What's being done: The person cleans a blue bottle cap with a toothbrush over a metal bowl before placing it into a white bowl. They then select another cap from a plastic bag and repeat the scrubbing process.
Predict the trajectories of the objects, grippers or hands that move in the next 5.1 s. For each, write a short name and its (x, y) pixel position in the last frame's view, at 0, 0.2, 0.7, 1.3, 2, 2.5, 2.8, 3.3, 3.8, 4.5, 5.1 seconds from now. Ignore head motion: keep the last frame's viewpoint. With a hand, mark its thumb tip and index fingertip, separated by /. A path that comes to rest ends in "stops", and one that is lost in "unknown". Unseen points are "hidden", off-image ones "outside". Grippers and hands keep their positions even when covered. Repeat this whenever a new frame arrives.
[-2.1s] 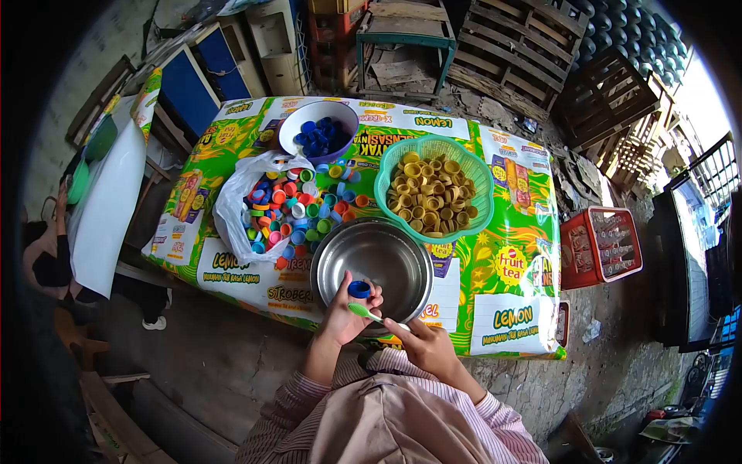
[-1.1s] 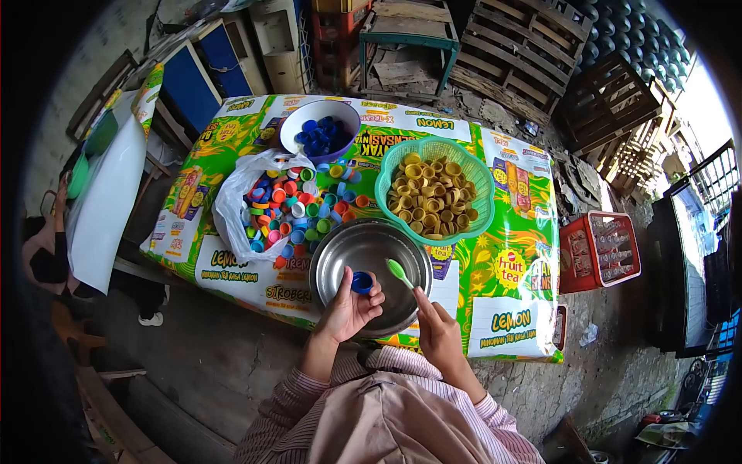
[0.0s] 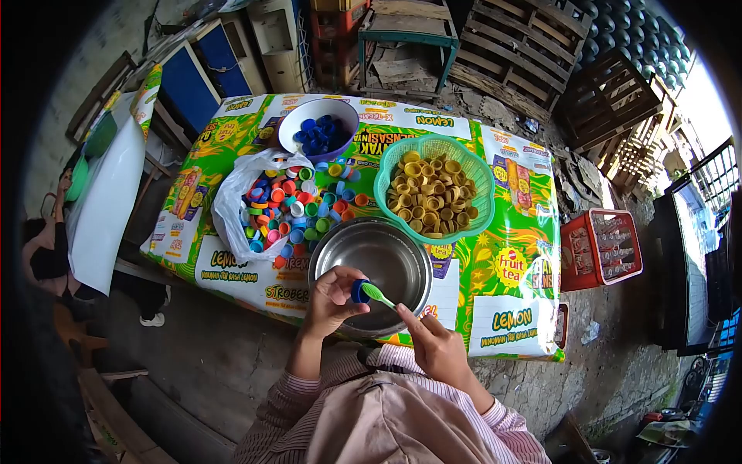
green toothbrush: (386, 302) (399, 295) (378, 298) (406, 269) (390, 277) (361, 278) (371, 282) (390, 287) (422, 299) (437, 305) (387, 293)
blue bottle cap: (359, 291) (362, 289) (362, 281) (367, 271) hidden hidden hidden hidden hidden hidden hidden
blue bottle cap: hidden hidden hidden hidden hidden hidden hidden hidden (332, 242) (374, 277) (372, 278)
left hand: (367, 308)/(358, 275) (363, 306)/(358, 275) (344, 293)/(366, 277) (372, 284)/(367, 266) (293, 156)/(294, 148) (265, 212)/(267, 191) (261, 203)/(259, 191) (251, 206)/(249, 194) (331, 254)/(327, 234) (373, 283)/(379, 269) (380, 291)/(363, 257)
right hand: (415, 337)/(400, 308) (421, 335)/(410, 303) (403, 333)/(391, 300) (414, 307)/(413, 276) (392, 315)/(397, 287) (370, 317)/(370, 287) (378, 322)/(378, 291) (402, 324)/(400, 295) (434, 336)/(433, 307) (450, 338)/(448, 312) (410, 326)/(402, 299)

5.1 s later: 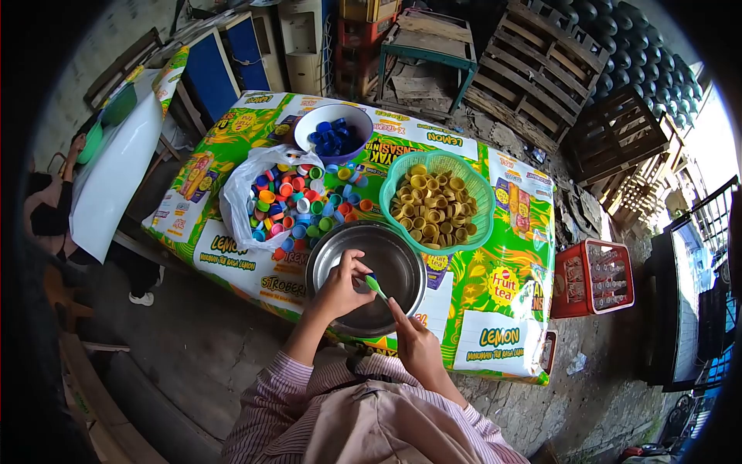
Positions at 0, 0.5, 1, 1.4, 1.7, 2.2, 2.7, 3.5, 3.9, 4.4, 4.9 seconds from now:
green toothbrush: (381, 293) (379, 288) (381, 287) (401, 276) (395, 282) (389, 282) (382, 285) (389, 286) (391, 282) (381, 282) (379, 290)
left hand: (375, 292)/(363, 256) (370, 287)/(355, 255) (374, 290)/(356, 257) (375, 289)/(361, 257) (367, 277)/(375, 262) (353, 267)/(372, 256) (358, 262)/(368, 250) (358, 265)/(376, 273) (354, 264)/(370, 278) (349, 266)/(372, 272) (352, 260)/(363, 290)
right hand: (400, 329)/(396, 301) (393, 323)/(390, 294) (393, 322)/(392, 292) (404, 314)/(406, 286) (405, 318)/(411, 289) (396, 321)/(401, 291) (397, 323)/(394, 294) (403, 322)/(401, 290) (404, 323)/(402, 291) (394, 320)/(390, 292) (400, 327)/(390, 296)

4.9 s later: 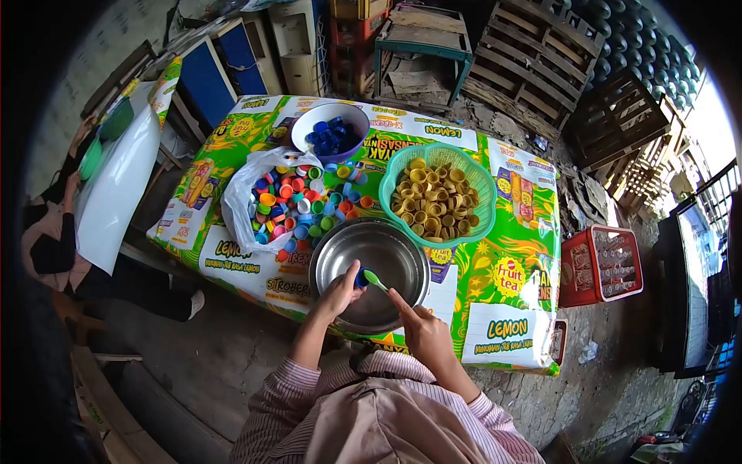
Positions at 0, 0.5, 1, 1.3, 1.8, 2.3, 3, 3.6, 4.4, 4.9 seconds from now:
green toothbrush: (381, 287) (385, 286) (381, 279) (375, 286) (382, 286) (386, 286) (387, 290) (381, 286) (390, 290) (403, 289)
left hand: (353, 258)/(365, 287) (359, 256)/(378, 272) (354, 254)/(371, 269) (350, 255)/(356, 286) (354, 265)/(368, 271) (360, 260)/(366, 290) (365, 257)/(369, 291) (357, 263)/(380, 264) (374, 267)/(373, 291) (374, 291)/(372, 272)
right hand: (404, 322)/(391, 292) (403, 322)/(397, 289) (400, 316)/(393, 281) (405, 318)/(391, 289) (398, 321)/(394, 288) (421, 321)/(399, 289) (412, 322)/(400, 293) (394, 322)/(393, 291) (429, 320)/(403, 291) (418, 324)/(413, 296)

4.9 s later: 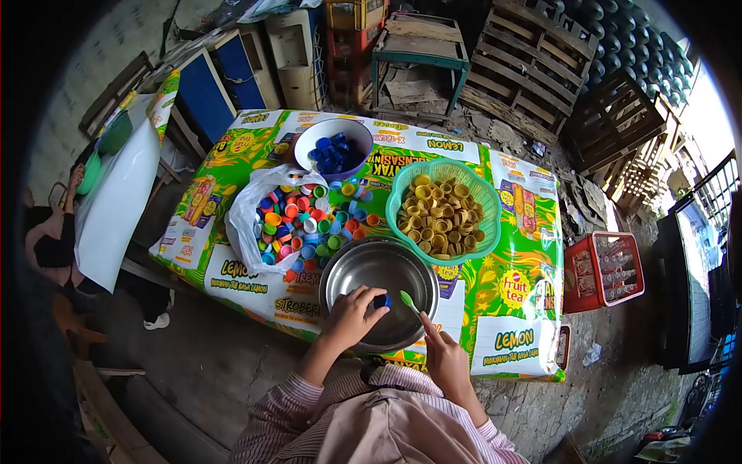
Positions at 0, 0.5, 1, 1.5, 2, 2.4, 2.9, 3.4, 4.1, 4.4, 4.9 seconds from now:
green toothbrush: (414, 309) (411, 308) (396, 305) (376, 301) (383, 305) (405, 309) (425, 308) (428, 313) (427, 313) (424, 310) (403, 294)
blue bottle cap: hidden hidden hidden hidden (274, 220) (266, 222) (376, 291) (381, 292) (378, 291) (382, 288) (383, 295)
left hand: (385, 311)/(383, 292) (376, 309)/(374, 289) (338, 159)/(327, 148) (284, 236)/(285, 227) (273, 226)/(272, 210) (265, 229)/(263, 216) (380, 302)/(385, 280) (383, 302)/(394, 263) (382, 301)/(390, 265) (385, 290)/(386, 275) (377, 295)/(383, 284)
right hand: (430, 341)/(424, 315) (419, 347)/(417, 319) (395, 342)/(403, 315) (377, 335)/(383, 308) (389, 340)/(391, 311) (413, 344)/(415, 314) (434, 345)/(435, 317) (437, 348)/(438, 320) (437, 348)/(437, 320) (433, 342)/(434, 315) (416, 329)/(414, 301)

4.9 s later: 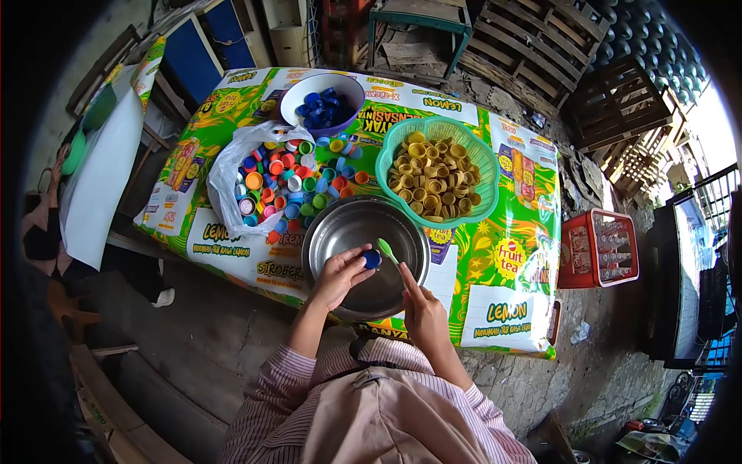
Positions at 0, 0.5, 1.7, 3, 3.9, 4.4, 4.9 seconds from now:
green toothbrush: (392, 258) (388, 259) (385, 255) (378, 263) (380, 263) (381, 273) (385, 271)
left hand: (363, 258)/(371, 246) (356, 253)/(363, 240) (356, 255)/(364, 247) (346, 254)/(365, 252) (350, 253)/(360, 237) (357, 254)/(367, 242) (351, 254)/(368, 250)
right hand: (405, 296)/(404, 266) (399, 297)/(400, 266) (395, 295)/(396, 262) (392, 302)/(390, 271) (398, 301)/(394, 269) (391, 311)/(392, 277) (394, 312)/(397, 280)

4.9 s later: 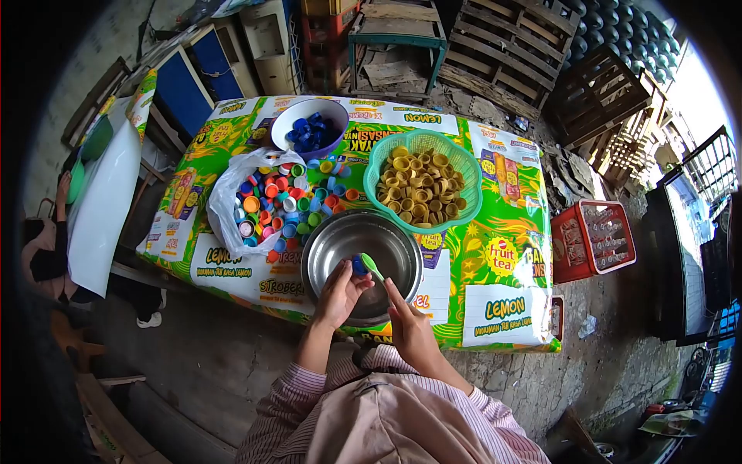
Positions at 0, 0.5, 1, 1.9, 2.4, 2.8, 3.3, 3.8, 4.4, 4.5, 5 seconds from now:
green toothbrush: (378, 274) (379, 274) (374, 269) (391, 260) (379, 268) (388, 266) (392, 275) (368, 274) (356, 276) (352, 275) (349, 282)
left hand: (346, 263)/(362, 257) (351, 264)/(363, 250) (347, 263)/(359, 244) (346, 239)/(360, 269) (354, 247)/(360, 264) (353, 256)/(354, 272) (369, 284)/(362, 265) (354, 272)/(354, 252) (266, 167)/(265, 160) (266, 189)/(263, 179) (264, 212)/(258, 198)
right hand: (390, 313)/(390, 280) (397, 314)/(394, 280) (392, 310)/(389, 274) (420, 301)/(402, 262) (400, 302)/(391, 272) (406, 304)/(392, 275) (410, 306)/(403, 279) (379, 311)/(376, 281) (362, 312)/(364, 282) (360, 311)/(360, 281) (360, 316)/(357, 285)

